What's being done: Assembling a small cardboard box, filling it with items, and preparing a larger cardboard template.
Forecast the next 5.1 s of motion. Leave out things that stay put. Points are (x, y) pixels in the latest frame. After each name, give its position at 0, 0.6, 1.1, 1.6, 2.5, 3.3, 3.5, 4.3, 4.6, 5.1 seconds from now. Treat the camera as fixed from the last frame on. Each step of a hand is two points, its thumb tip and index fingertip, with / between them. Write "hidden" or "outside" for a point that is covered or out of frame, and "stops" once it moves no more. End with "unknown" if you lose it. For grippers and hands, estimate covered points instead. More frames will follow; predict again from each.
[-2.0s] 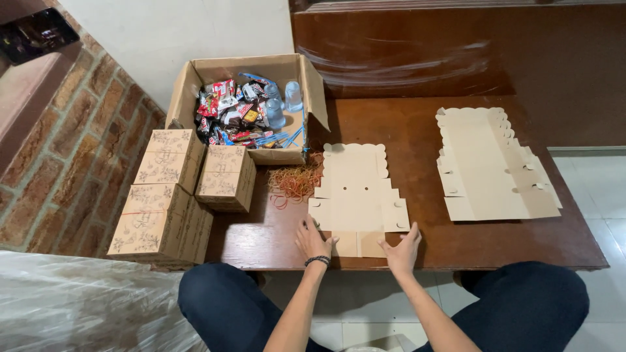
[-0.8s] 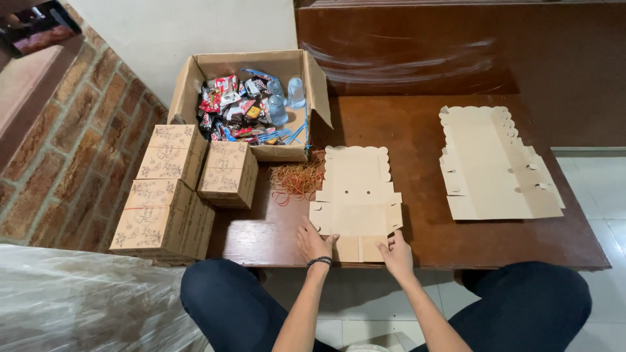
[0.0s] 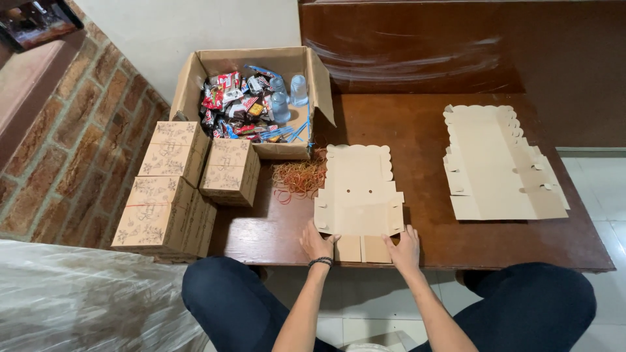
left hand: (337, 235)/(317, 220) (339, 235)/(317, 214) (342, 237)/(332, 212) (342, 242)/(335, 203) (340, 240)/(334, 204) (341, 240)/(336, 203) (342, 240)/(337, 207) (343, 244)/(339, 226) (347, 252)/(338, 227) (348, 257)/(340, 227)
right hand: (384, 236)/(397, 223) (376, 239)/(395, 216) (374, 242)/(396, 210) (375, 244)/(397, 210) (372, 241)/(391, 208) (370, 240)/(383, 206) (369, 239)/(383, 210) (376, 244)/(385, 230) (371, 251)/(391, 232) (382, 242)/(387, 221)

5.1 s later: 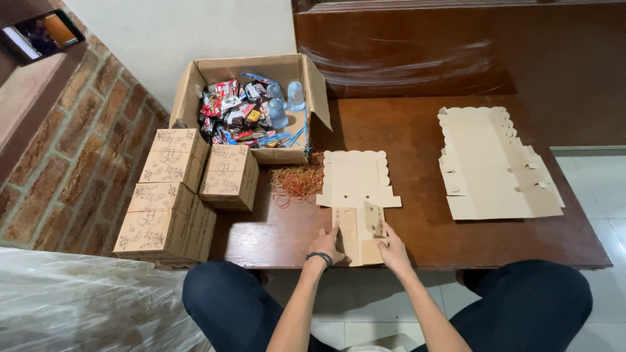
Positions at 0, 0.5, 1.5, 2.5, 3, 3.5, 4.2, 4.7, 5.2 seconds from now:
small scalloped cardboard box template: (357, 208) (358, 220) stops
left hand: (346, 256)/(337, 227) (338, 253)/(339, 248) (334, 237)/(312, 217) (335, 237)/(330, 205) (332, 239)/(332, 202) (335, 237)/(333, 204) (333, 240)/(335, 217) (342, 239)/(336, 228) (334, 216)/(326, 217)
right hand: (379, 240)/(384, 220) (380, 262)/(376, 240) (380, 240)/(406, 219) (373, 242)/(387, 209) (372, 245)/(379, 201) (372, 244)/(377, 205) (373, 243)/(378, 219) (375, 240)/(378, 228) (376, 222)/(378, 219)

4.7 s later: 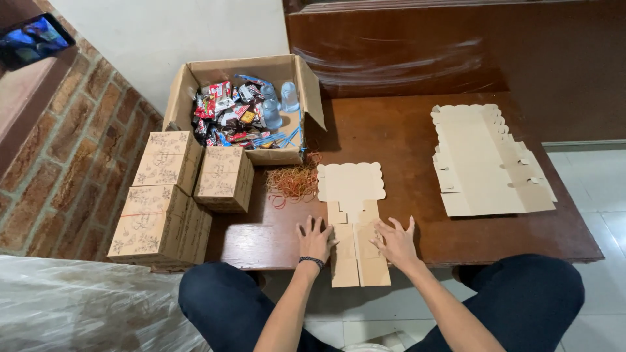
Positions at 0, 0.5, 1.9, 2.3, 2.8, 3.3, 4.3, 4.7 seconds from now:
small scalloped cardboard box template: (355, 222) (354, 223) (354, 222) (354, 222) (353, 221) (356, 220) (363, 208) (365, 209)
left hand: (338, 239)/(332, 228) (330, 217)/(322, 218) (326, 203)/(331, 184) (328, 189)/(330, 176) (327, 189)/(331, 181) (327, 199)/(330, 187) (343, 260)/(342, 244) (344, 262)/(346, 256)
right hand: (372, 239)/(374, 228) (372, 221)/(375, 219) (366, 217)/(368, 181) (365, 219)/(366, 175) (365, 216)/(365, 184) (370, 229)/(379, 204) (384, 260)/(380, 250) (387, 266)/(382, 249)

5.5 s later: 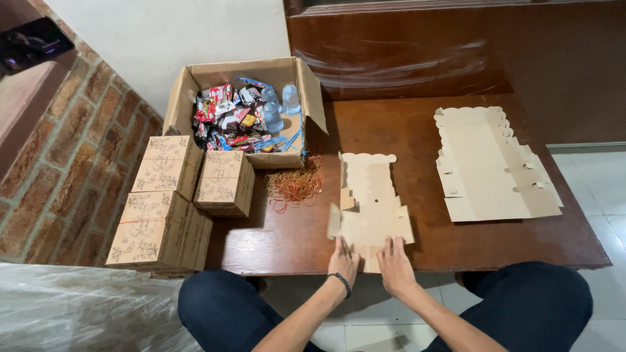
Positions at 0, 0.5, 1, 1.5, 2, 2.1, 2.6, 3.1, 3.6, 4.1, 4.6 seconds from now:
left hand: (354, 271)/(355, 249) (347, 262)/(347, 252) (338, 270)/(343, 251) (333, 250)/(341, 248) (345, 242)/(340, 245) (347, 240)/(340, 244) (346, 237)/(340, 241) (346, 240)/(336, 220) (341, 242)/(346, 230) stops
right hand: (383, 279)/(382, 249) (396, 276)/(386, 248) (402, 254)/(391, 247) (402, 254)/(390, 247) (392, 246)/(394, 247) (389, 243)/(395, 247) (386, 239)/(393, 244) (386, 241)/(394, 231) (381, 245)/(377, 232) (341, 265)/(342, 245) (360, 265)/(365, 244)

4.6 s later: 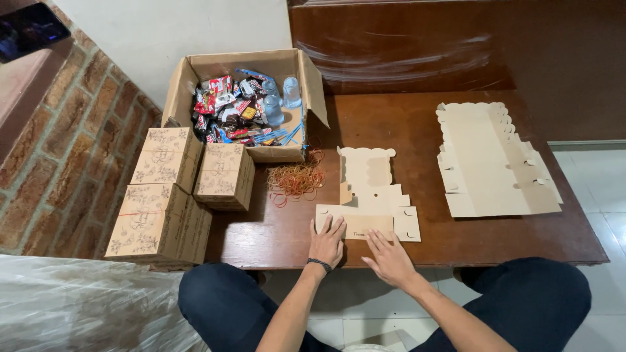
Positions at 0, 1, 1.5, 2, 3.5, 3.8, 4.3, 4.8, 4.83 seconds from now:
left hand: (340, 240)/(346, 222) (340, 239)/(347, 223) (343, 239)/(346, 224) (350, 241)/(339, 223) (364, 263)/(350, 231) (361, 257)/(355, 232) stops
right hand: (361, 260)/(366, 239) (383, 253)/(389, 240) (385, 246)/(388, 234) (384, 237)/(400, 217) (366, 268)/(377, 242) (383, 219)/(389, 203) (386, 190)/(402, 179) (392, 199)/(387, 187) (392, 200)/(387, 186)

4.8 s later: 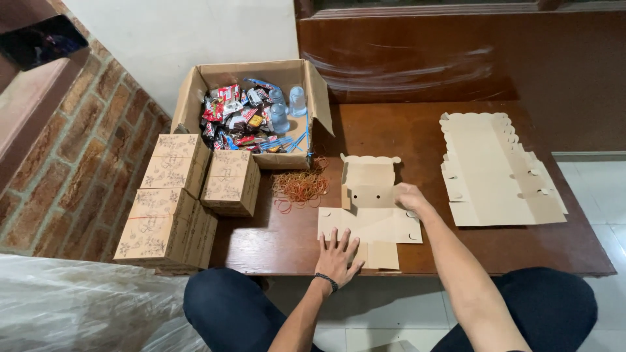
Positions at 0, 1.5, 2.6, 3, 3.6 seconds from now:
small scalloped cardboard box template: (370, 209) (370, 209) (378, 209) (377, 214) (374, 235)
left hand: (363, 262)/(358, 240) (363, 262)/(360, 241) (348, 240)/(345, 212) (342, 229)/(339, 223) (348, 243)/(342, 235)
right hand: (394, 206)/(389, 193) (400, 201)/(391, 196) (398, 211)/(401, 219) (398, 216)/(402, 223) (401, 241)/(391, 225)

